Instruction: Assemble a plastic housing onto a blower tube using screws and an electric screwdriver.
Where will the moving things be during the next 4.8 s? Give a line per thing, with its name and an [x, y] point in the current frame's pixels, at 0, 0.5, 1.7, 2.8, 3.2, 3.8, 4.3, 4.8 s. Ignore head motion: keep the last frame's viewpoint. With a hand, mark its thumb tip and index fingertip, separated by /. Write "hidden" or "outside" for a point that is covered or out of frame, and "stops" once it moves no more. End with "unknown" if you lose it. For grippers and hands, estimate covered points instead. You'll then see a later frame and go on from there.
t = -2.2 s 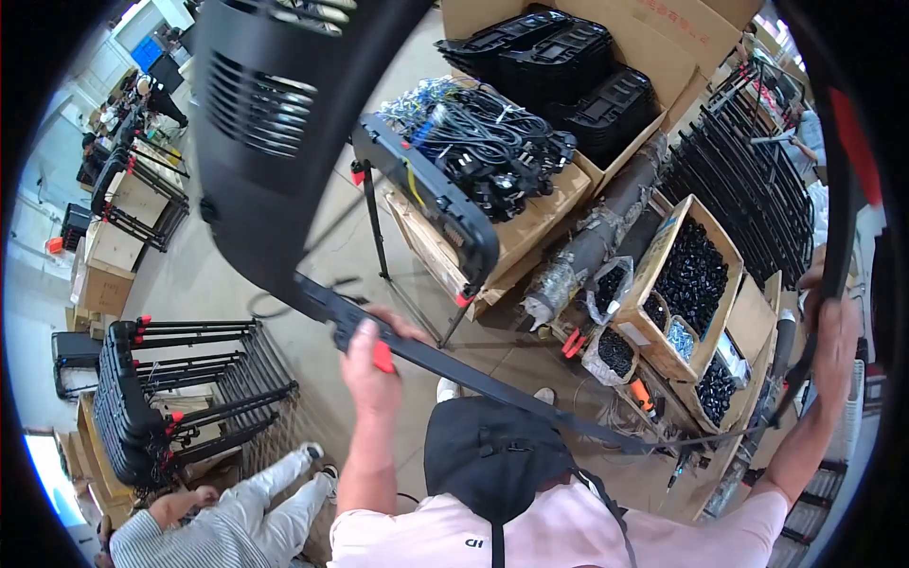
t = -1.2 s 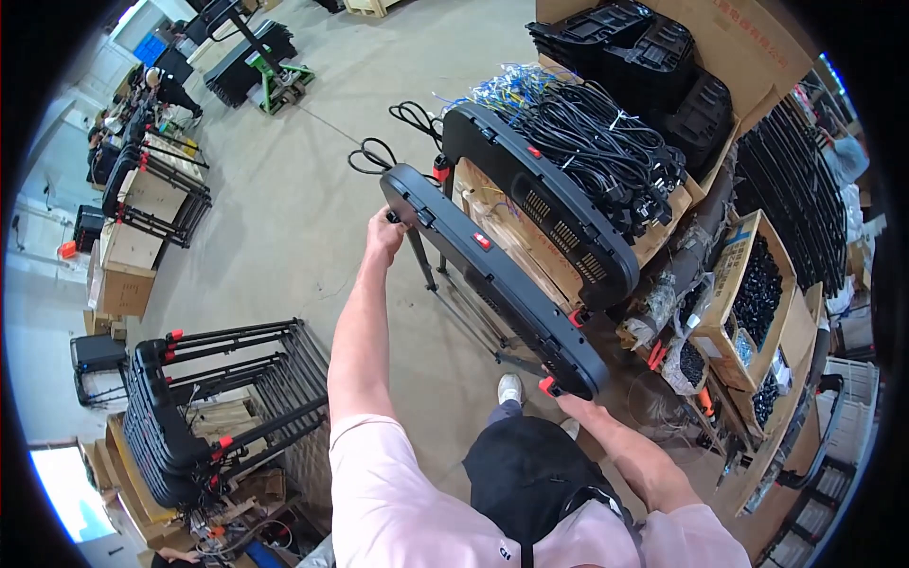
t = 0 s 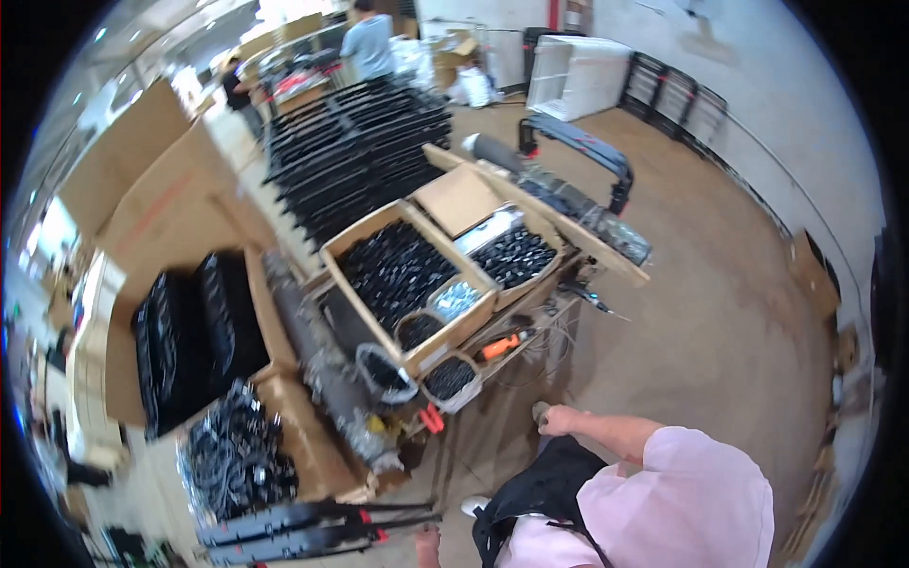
black U-shaped tube frame with red clips: [579, 148] [601, 158] [650, 169] [679, 158] [485, 137] [425, 228] [438, 223] [461, 203]
left hand: [430, 522]/[436, 525] [467, 433]/[463, 437] [594, 265]/[590, 268] [636, 237]/[626, 242] [393, 345]/[402, 358] [356, 409]/[347, 414] [333, 423]/[319, 430] [421, 298]/[413, 296]
right hand: [542, 432]/[545, 427] [644, 188]/[645, 185] [679, 184]/[675, 195] [689, 327]/[676, 326] [696, 229]/[691, 235] [624, 260]/[618, 259] [593, 298]/[590, 300] [579, 307]/[583, 304]

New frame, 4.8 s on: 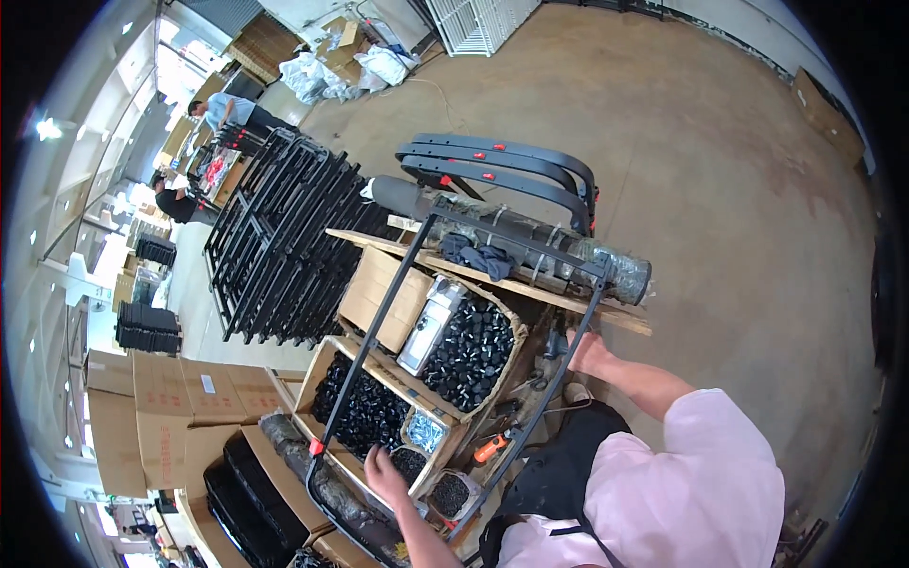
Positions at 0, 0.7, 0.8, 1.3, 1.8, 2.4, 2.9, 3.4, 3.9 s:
black pneumatic drill with hose: [560, 345] [655, 266] [654, 265] [633, 260] [630, 268] [639, 269] [522, 218] [406, 173] [410, 173]
left hand: [383, 450]/[378, 445] [639, 235]/[650, 233] [648, 234]/[655, 239] [627, 236]/[634, 240] [625, 245]/[632, 248] [635, 236]/[641, 242] [512, 187]/[524, 194] [396, 154]/[406, 157] [400, 158]/[409, 159]
right hand: [572, 355]/[577, 345] [657, 294]/[674, 294] [651, 283]/[670, 283] [630, 278]/[650, 281] [630, 283]/[644, 283] [642, 289]/[651, 283] [524, 238]/[546, 240] [416, 186]/[430, 190] [421, 185]/[435, 190]

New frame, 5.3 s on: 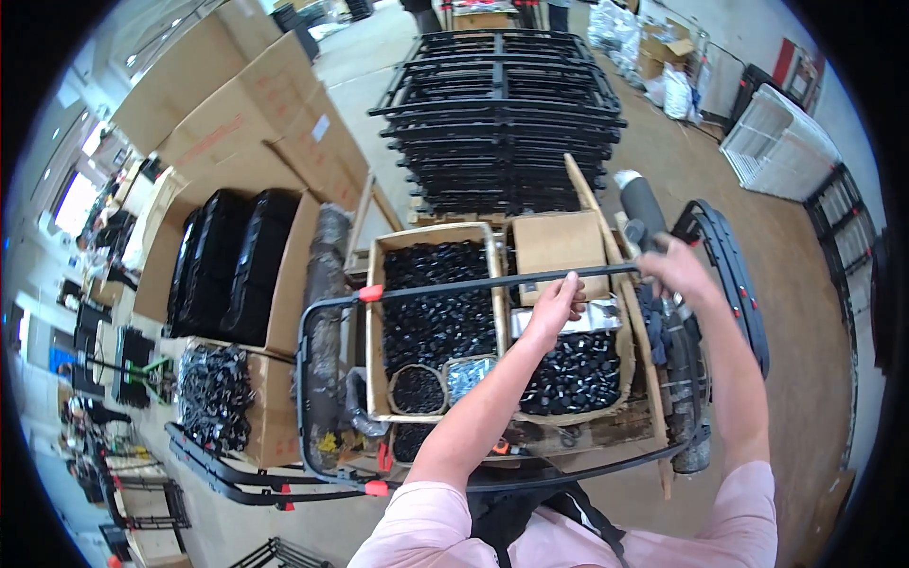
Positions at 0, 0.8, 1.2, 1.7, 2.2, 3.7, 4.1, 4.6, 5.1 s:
black pneumatic drill with hose: [648, 251] [385, 357] [384, 351] [386, 349] [386, 345] [394, 352] [396, 347] [396, 345] [397, 337]
left hand: [574, 274]/[585, 289] [384, 341]/[378, 351] [384, 337]/[379, 350] [386, 335]/[378, 347] [387, 336]/[375, 344] [397, 348]/[385, 355] [401, 345]/[387, 351] unknown
right hand: [641, 268]/[646, 248] [399, 385]/[395, 356] [397, 383]/[396, 351] [398, 381]/[399, 344] [397, 376]/[397, 345] [406, 389]/[410, 356] [410, 384]/[414, 357] [409, 380]/[414, 347] [410, 374]/[414, 344]

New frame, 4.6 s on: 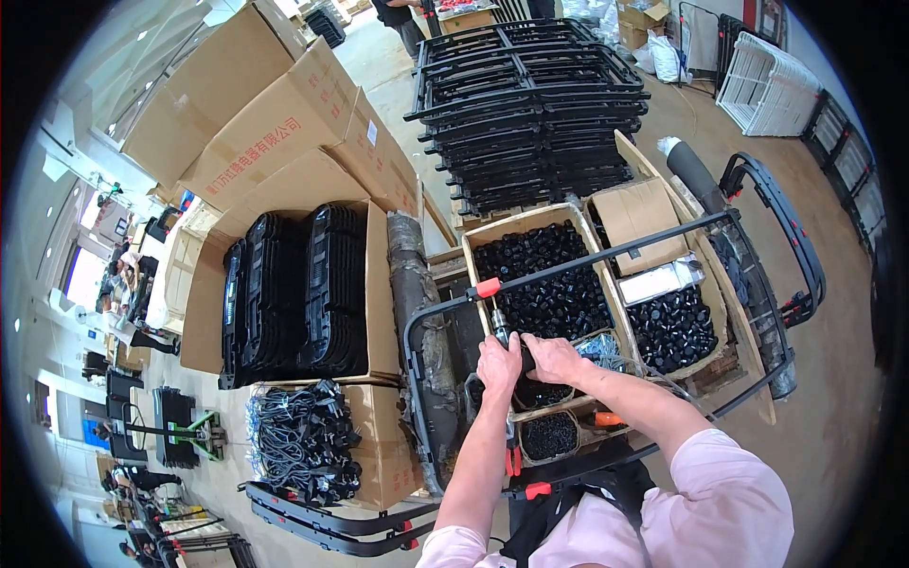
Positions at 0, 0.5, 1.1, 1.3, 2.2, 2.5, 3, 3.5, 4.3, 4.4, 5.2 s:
black pneumatic drill with hose: [510, 341] [508, 333] [509, 335] [508, 336] [549, 447] [548, 522] [536, 518] [530, 521] [528, 516] [527, 514] [525, 509]
right hand: [531, 374]/[530, 339] [530, 368]/[528, 336] [533, 370]/[527, 348] [533, 374]/[526, 350] [572, 491]/[567, 456] [577, 547]/[569, 524] [557, 542]/[552, 518] [552, 542]/[547, 520] [550, 542]/[549, 518] [550, 541]/[549, 517] [547, 541]/[544, 523]

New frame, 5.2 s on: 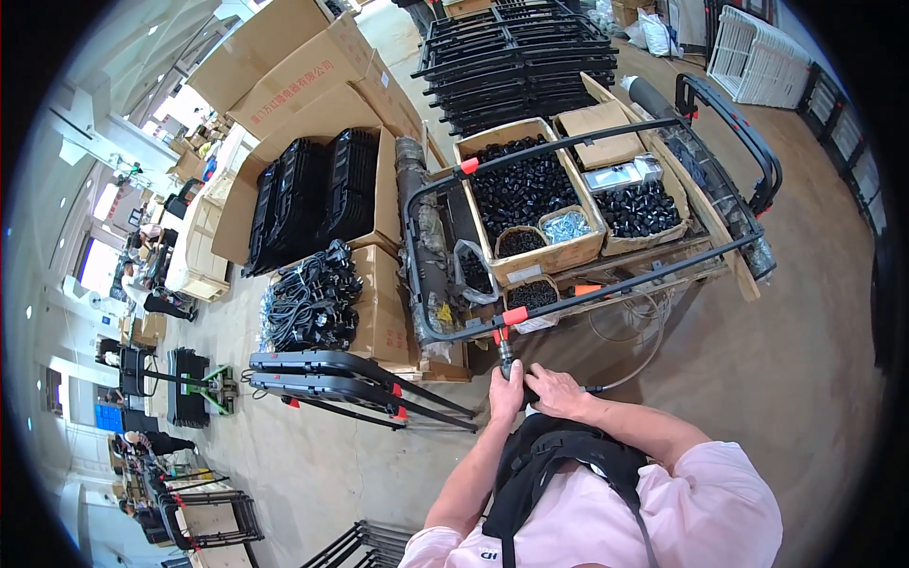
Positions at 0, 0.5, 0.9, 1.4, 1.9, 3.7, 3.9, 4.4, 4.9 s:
black pneumatic drill with hose: [511, 369] [512, 376] [525, 376] [529, 371] [531, 364] [592, 371] [664, 312] [684, 270] [698, 271]
left hand: [515, 363]/[510, 374] [517, 370]/[511, 382] [531, 371]/[525, 384] [535, 366]/[529, 379] [537, 359]/[528, 370] [565, 376]/[561, 380] [591, 339]/[591, 338] [621, 237]/[614, 232] [616, 233]/[617, 228]
right hand: [535, 407]/[530, 383] [538, 411]/[534, 392] [548, 415]/[545, 385] [554, 409]/[550, 375] [555, 403]/[552, 366] [601, 395]/[607, 369] [659, 334]/[672, 318] [681, 283]/[693, 267] [702, 282]/[699, 282]

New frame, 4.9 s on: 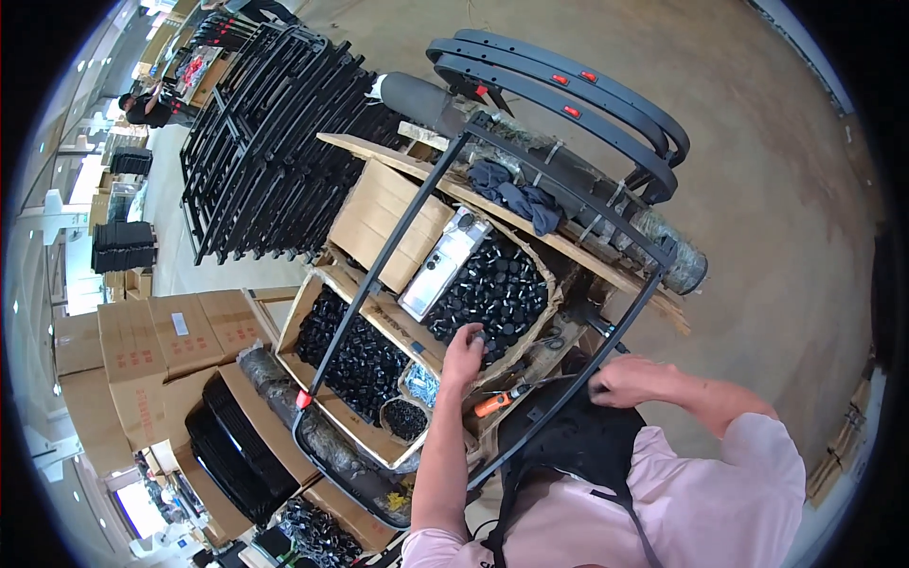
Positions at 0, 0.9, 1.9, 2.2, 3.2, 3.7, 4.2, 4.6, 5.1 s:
small black screw-in foot: [477, 337] [444, 141] [459, 134] stops
small black screw-in foot: hidden [556, 302] [672, 280] [671, 280] [674, 278] [681, 281] [677, 280] [670, 278] [671, 273]
left hand: [480, 339]/[480, 325] [445, 140]/[438, 130] [453, 136]/[459, 124] [466, 132]/[464, 122] [466, 133]/[462, 121] [466, 132]/[464, 122] [470, 135]/[465, 123] [472, 134]/[464, 125] [478, 129]/[453, 122]
right hand: [602, 385]/[600, 376] [558, 314]/[549, 303] [677, 294]/[673, 272] [673, 297]/[670, 274] [665, 289]/[686, 272] [684, 291]/[689, 281] [692, 285]/[692, 280] [682, 280]/[686, 277] [661, 276]/[686, 280]

